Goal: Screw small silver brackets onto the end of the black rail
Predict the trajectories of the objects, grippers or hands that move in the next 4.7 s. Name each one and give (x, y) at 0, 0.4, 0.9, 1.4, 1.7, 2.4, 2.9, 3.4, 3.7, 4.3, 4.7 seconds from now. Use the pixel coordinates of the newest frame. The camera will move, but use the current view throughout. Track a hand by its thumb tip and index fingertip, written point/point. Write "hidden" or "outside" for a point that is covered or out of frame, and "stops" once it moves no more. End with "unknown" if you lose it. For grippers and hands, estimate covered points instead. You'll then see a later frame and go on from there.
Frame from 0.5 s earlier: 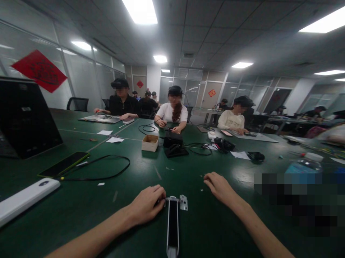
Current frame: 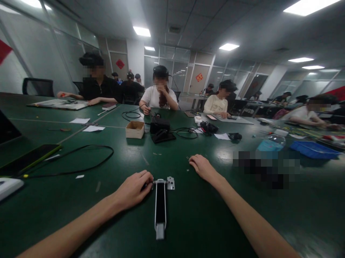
left hand: (151, 184)/(152, 184) (151, 184)/(152, 184) (150, 184)/(152, 184) (151, 186)/(152, 184) (150, 182)/(152, 177) (157, 186)/(157, 186) (150, 180)/(148, 183) (152, 179)/(149, 183) (152, 182)/(149, 185) (152, 183)/(151, 183) (152, 185)/(153, 182)
right hand: (191, 162)/(190, 163) (187, 160)/(184, 157) (188, 161)/(185, 160) (188, 160)/(187, 162) (180, 162)/(177, 162) (160, 186)/(156, 184) (168, 179)/(169, 180) (168, 182)/(167, 182) stops

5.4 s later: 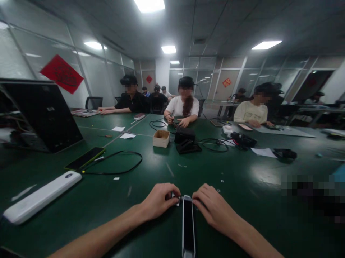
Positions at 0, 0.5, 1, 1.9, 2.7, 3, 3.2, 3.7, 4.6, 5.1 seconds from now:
small silver bracket: (176, 199) (176, 198) (176, 198) (177, 191) (177, 193) (177, 193) (177, 193) (179, 197) stops
left hand: (177, 200)/(180, 197) (176, 195)/(180, 196) (176, 196)/(180, 195) (180, 194)/(182, 194) (180, 194)/(182, 193) (180, 193)/(181, 192) (180, 194)/(182, 192) (185, 200)/(185, 198) (174, 193)/(174, 191) (177, 200)/(178, 197)
right hand: (196, 199)/(192, 201) (222, 177)/(217, 171) (223, 179)/(217, 175) (260, 172)/(266, 182) (222, 178)/(217, 176) (226, 179)/(219, 176) (219, 181)/(211, 175) (192, 200)/(187, 199) (204, 191)/(201, 191) (200, 201)/(198, 201)

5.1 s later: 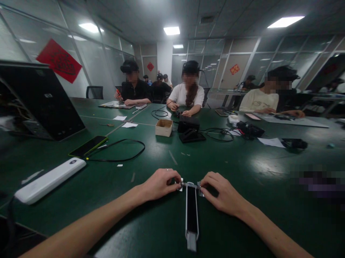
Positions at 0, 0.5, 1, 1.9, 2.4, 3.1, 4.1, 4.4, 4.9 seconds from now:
right hand: (203, 188)/(201, 189) (203, 189)/(201, 189) (203, 189)/(202, 189) (203, 189)/(202, 188) (203, 188)/(202, 188) (229, 165)/(227, 160) (214, 182)/(210, 182) (202, 190)/(201, 189) (201, 188)/(201, 188)

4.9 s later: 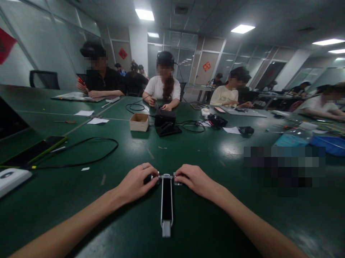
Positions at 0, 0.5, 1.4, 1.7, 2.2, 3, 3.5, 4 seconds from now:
black rail with white frame: (167, 202) (167, 202) (167, 202) (167, 202) (167, 202) (167, 202) (165, 205) (200, 167)
small silver bracket: (156, 178) (156, 178) (156, 178) (156, 177) (156, 178) (153, 180) (153, 179) (184, 155)
left hand: (156, 177)/(158, 177) (156, 178)/(157, 177) (155, 178)/(157, 177) (156, 178)/(158, 177) (155, 178)/(157, 178) (155, 180)/(157, 177) (145, 166)/(147, 167) (144, 167)/(145, 167)
right hand: (176, 179)/(176, 179) (176, 178)/(176, 179) (178, 178)/(177, 177) (178, 180)/(177, 177) (177, 178)/(177, 178) (183, 171)/(181, 172) (155, 194)/(162, 181) (195, 159)/(198, 159)

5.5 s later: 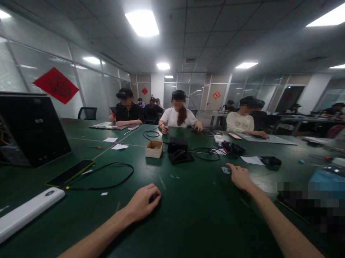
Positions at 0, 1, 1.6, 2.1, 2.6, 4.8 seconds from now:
black rail with white frame: (237, 178) hidden hidden hidden hidden (247, 182)
right hand: (234, 173)/(227, 166) (233, 173)/(228, 164) (233, 174)/(226, 167) (234, 174)/(227, 166) (234, 174)/(228, 166) (235, 174)/(245, 171)

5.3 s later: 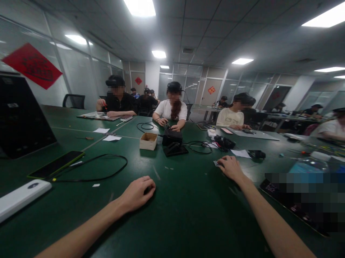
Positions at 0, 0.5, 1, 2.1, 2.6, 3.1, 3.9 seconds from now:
black rail with white frame: (235, 174) (236, 175) (237, 174) (235, 167) (237, 170) (238, 173) (243, 176)
right hand: (220, 166)/(217, 163) (228, 169)/(232, 169) (229, 168)/(236, 177) (230, 168)/(234, 166) unknown

